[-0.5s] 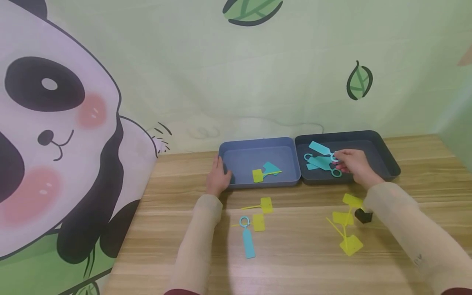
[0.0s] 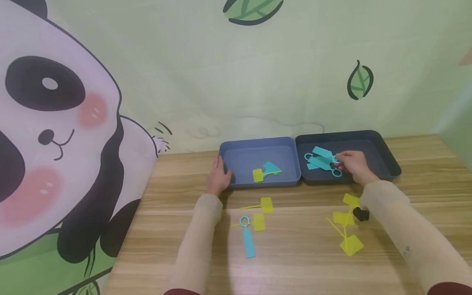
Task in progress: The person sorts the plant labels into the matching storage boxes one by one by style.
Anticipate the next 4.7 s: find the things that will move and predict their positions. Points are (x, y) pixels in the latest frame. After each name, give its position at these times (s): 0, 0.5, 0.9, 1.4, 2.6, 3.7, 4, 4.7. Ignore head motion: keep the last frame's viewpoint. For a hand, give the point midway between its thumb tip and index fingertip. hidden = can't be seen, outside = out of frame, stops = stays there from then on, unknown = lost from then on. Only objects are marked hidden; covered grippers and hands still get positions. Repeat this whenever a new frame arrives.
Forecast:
right hand: (326, 155) (325, 159) (325, 165) (327, 168) (302, 167) (271, 198) (266, 199) (263, 201)

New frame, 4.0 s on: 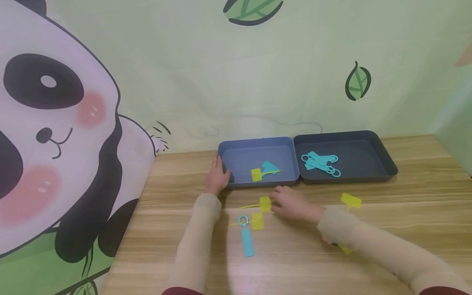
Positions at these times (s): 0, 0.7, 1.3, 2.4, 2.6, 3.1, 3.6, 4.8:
yellow T-shaped plant label: (263, 205) (263, 205) (263, 205) (263, 204) (263, 204) (263, 203) (265, 205) (267, 174)
right hand: (265, 198) (262, 201) (261, 200) (260, 198) (260, 199) (261, 198) (261, 193) (268, 167)

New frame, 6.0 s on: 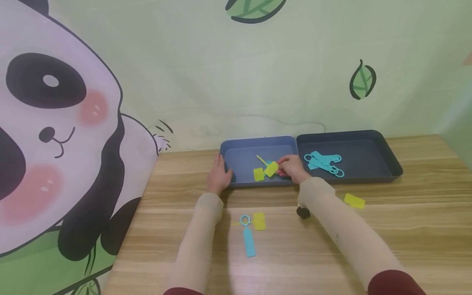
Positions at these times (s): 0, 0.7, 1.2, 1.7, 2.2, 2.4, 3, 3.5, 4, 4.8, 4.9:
right hand: (272, 163) (272, 166) (271, 161) (262, 173) (254, 193) (253, 200) (251, 212) (250, 211) (251, 210) stops

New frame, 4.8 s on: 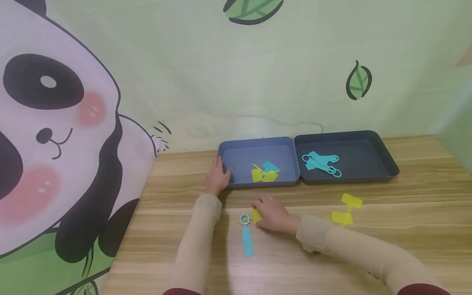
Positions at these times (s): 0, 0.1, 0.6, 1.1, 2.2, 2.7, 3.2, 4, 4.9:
yellow T-shaped plant label: (255, 216) (257, 215) (263, 215) (270, 213) (277, 191) (271, 178) (270, 167) (269, 161) (268, 169)
right hand: (251, 210) (252, 209) (259, 202) (264, 197) (270, 178) (271, 169) (271, 161) (270, 158) (269, 164)

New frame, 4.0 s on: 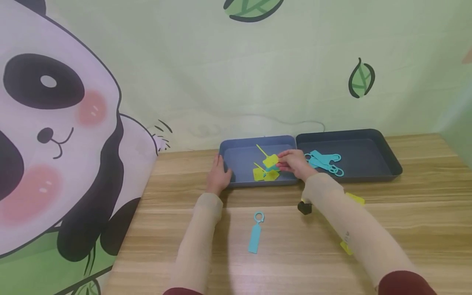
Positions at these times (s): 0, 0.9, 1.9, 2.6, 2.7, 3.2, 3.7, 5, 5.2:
yellow T-shaped plant label: (270, 161) (269, 168) (268, 172) stops
right hand: (272, 157) (271, 163) (267, 164) (257, 173) (256, 176) (250, 192) (248, 207) (252, 212) (252, 210)

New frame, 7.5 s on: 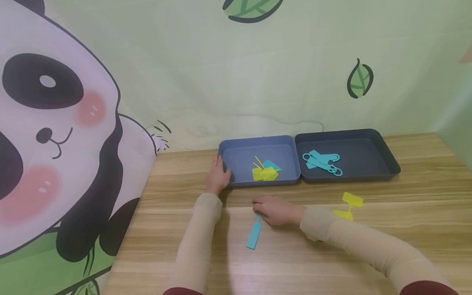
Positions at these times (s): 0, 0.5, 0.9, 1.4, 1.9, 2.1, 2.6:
right hand: (253, 208) (253, 208) (254, 209) (255, 210) (252, 217) (251, 222) (253, 224)

